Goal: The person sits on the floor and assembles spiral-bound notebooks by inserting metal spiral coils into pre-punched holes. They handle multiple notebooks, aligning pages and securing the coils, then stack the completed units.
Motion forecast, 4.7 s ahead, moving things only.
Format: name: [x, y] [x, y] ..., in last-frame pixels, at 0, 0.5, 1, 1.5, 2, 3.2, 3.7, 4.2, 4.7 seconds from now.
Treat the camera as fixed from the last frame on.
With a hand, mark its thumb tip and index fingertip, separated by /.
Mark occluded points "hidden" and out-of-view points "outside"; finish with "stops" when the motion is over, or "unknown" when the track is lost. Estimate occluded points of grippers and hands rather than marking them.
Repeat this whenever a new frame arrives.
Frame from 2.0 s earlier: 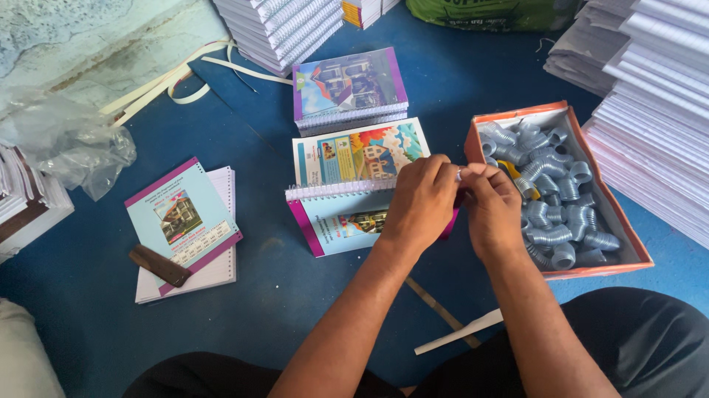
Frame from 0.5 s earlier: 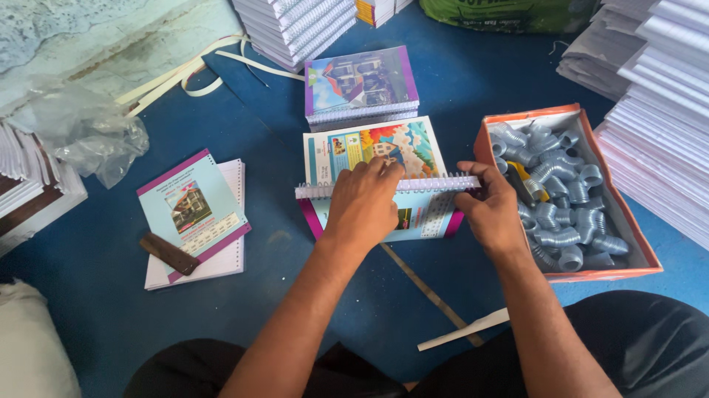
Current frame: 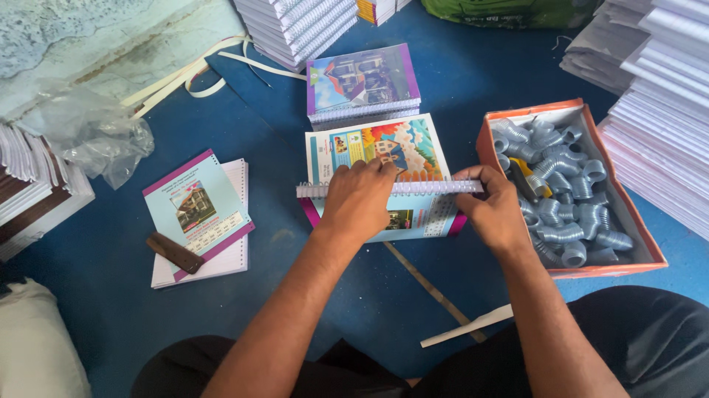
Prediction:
purple spiral-bound notebook: [390, 206] [366, 236] [308, 240] [335, 252] [350, 239] [374, 223] [384, 219] [380, 218] [379, 210]
left hand: [373, 198]/[386, 173] [343, 212]/[363, 204] [313, 220]/[320, 213] [353, 262]/[337, 259] [345, 239]/[348, 245] [311, 227]/[304, 213] [324, 226]/[308, 197] [322, 224]/[291, 197] [317, 219]/[309, 203]
right hand: [460, 197]/[456, 181] [462, 220]/[440, 206] [440, 222]/[429, 197] [419, 227]/[443, 140] [411, 225]/[412, 201] [422, 215]/[428, 196] [445, 211]/[447, 187] [434, 209]/[455, 170] [440, 206]/[449, 174]

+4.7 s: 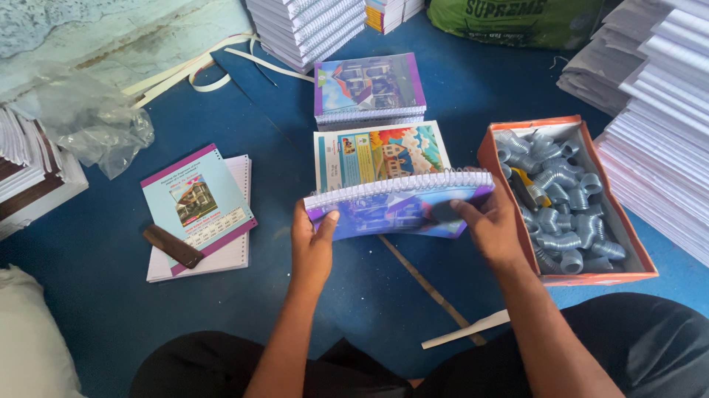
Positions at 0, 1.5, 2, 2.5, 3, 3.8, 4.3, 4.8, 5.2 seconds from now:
left hand: [336, 212]/[328, 197] [473, 195]/[493, 165] [482, 189]/[484, 163] [485, 190]/[484, 168] [485, 193]/[483, 174] [484, 182]/[480, 180] [482, 186]/[483, 168] stops
right hand: [456, 205]/[466, 175] [476, 202]/[462, 182] [494, 192]/[489, 172] [499, 185]/[492, 184] [497, 187]/[492, 188] [496, 178]/[488, 179] [498, 176]/[491, 175] [495, 172]/[492, 176] [498, 169]/[491, 176]

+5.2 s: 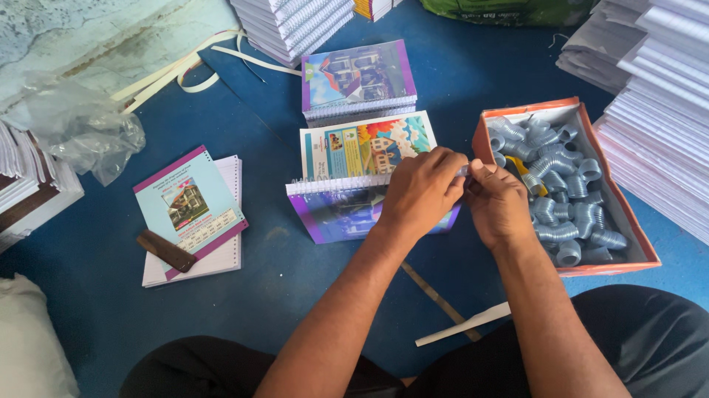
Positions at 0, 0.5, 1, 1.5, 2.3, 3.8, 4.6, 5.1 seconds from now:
purple spiral-bound notebook: [372, 207] [373, 206] [373, 207] [372, 208] [382, 207] [397, 211] [398, 206] [401, 175]
left hand: [462, 178]/[461, 162] [464, 177]/[463, 173] [463, 178]/[461, 161] [460, 180]/[453, 167] [318, 212]/[282, 161] [336, 237]/[318, 214] [333, 237]/[326, 228] [327, 210]/[323, 203]
right hand: [480, 163]/[474, 171] [480, 164]/[473, 172] [481, 162]/[472, 165] [472, 164]/[468, 166] [448, 195]/[446, 182] [454, 212]/[454, 190] [455, 214]/[460, 203] [469, 183]/[470, 176]

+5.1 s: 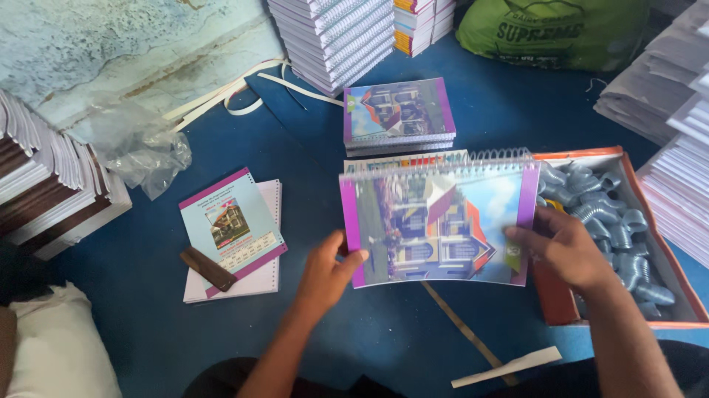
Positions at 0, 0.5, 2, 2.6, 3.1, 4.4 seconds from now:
purple spiral-bound notebook: [440, 221] [420, 137] [397, 90] [394, 88] [392, 90] [396, 94]
left hand: [364, 253]/[359, 245] [354, 153]/[351, 156] [354, 98]/[350, 101] [352, 99]/[348, 102] [349, 98]/[348, 101] [359, 114]/[355, 99]
right hand: [511, 233]/[510, 224] [481, 136]/[478, 139] [435, 95]/[436, 87] [432, 95]/[434, 90] [429, 98]/[437, 89] [438, 85]/[446, 80]

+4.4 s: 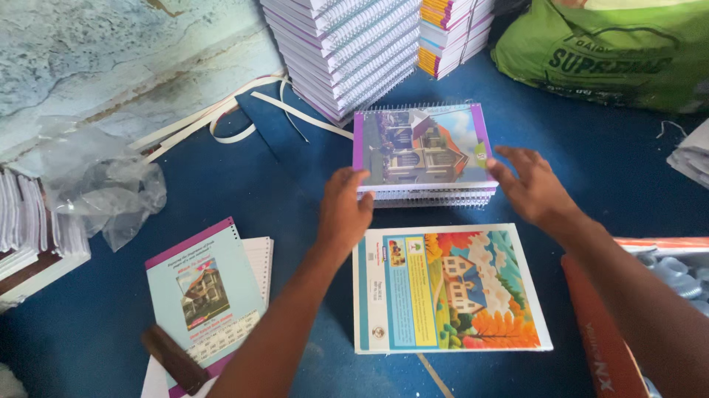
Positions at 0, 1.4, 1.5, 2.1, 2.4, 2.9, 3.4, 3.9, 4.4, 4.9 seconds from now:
flat brown wooden block: [174, 359] [174, 359] [174, 359] [170, 345] [173, 338] [182, 330] [213, 319] [232, 327] [252, 341] [275, 347]
left hand: [371, 193]/[366, 172] [410, 381]/[406, 354] [407, 381]/[405, 352] [208, 353]/[175, 341] [195, 359]/[129, 354] [202, 359]/[171, 365] [210, 358]/[193, 345] [204, 358]/[212, 343] [236, 361]/[223, 326] [219, 369]/[220, 335]
right hand: [492, 165]/[501, 150] [470, 363]/[481, 331] [469, 361]/[481, 328] [475, 355]/[483, 323] [488, 353]/[492, 318] [488, 364]/[490, 320] [475, 371]/[477, 328] outside outside outside/[266, 392]

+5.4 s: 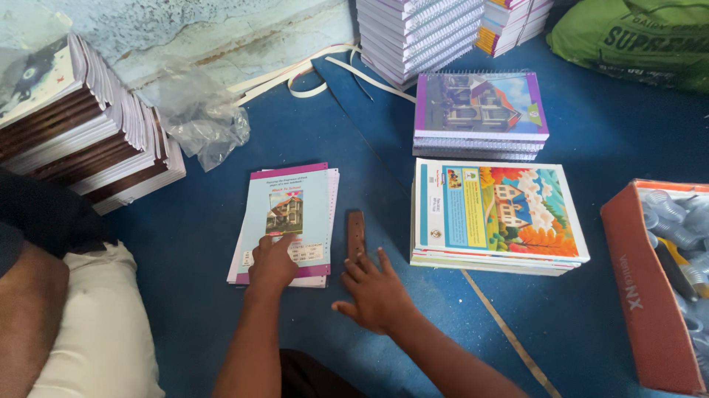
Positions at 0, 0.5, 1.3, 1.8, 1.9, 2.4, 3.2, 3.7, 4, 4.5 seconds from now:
unbound notebook with punched pages and covers: [286, 224] [285, 226] [281, 224] [282, 225] [282, 225] [282, 223] [292, 218] [315, 186] [356, 173] [531, 211]
flat brown wooden block: [356, 242] [374, 234] [391, 235] [391, 235] [391, 235] [391, 235] [391, 235] [391, 235] [391, 235] hidden
left hand: [290, 266]/[293, 235] [304, 264]/[291, 237] [266, 246]/[230, 250] [270, 250]/[236, 255] [271, 251]/[237, 256] [277, 252]/[245, 260] [336, 196]/[318, 186] [322, 176]/[304, 157] [336, 140]/[328, 117] [467, 187]/[471, 149]
right hand: [334, 305]/[347, 275] [346, 278]/[374, 266] [320, 261]/[331, 260] [319, 254]/[321, 268] [317, 253]/[320, 269] [316, 246]/[325, 251] [329, 236]/[339, 233] [299, 251]/[308, 218] [391, 196]/[403, 169] [557, 203]/[535, 179]

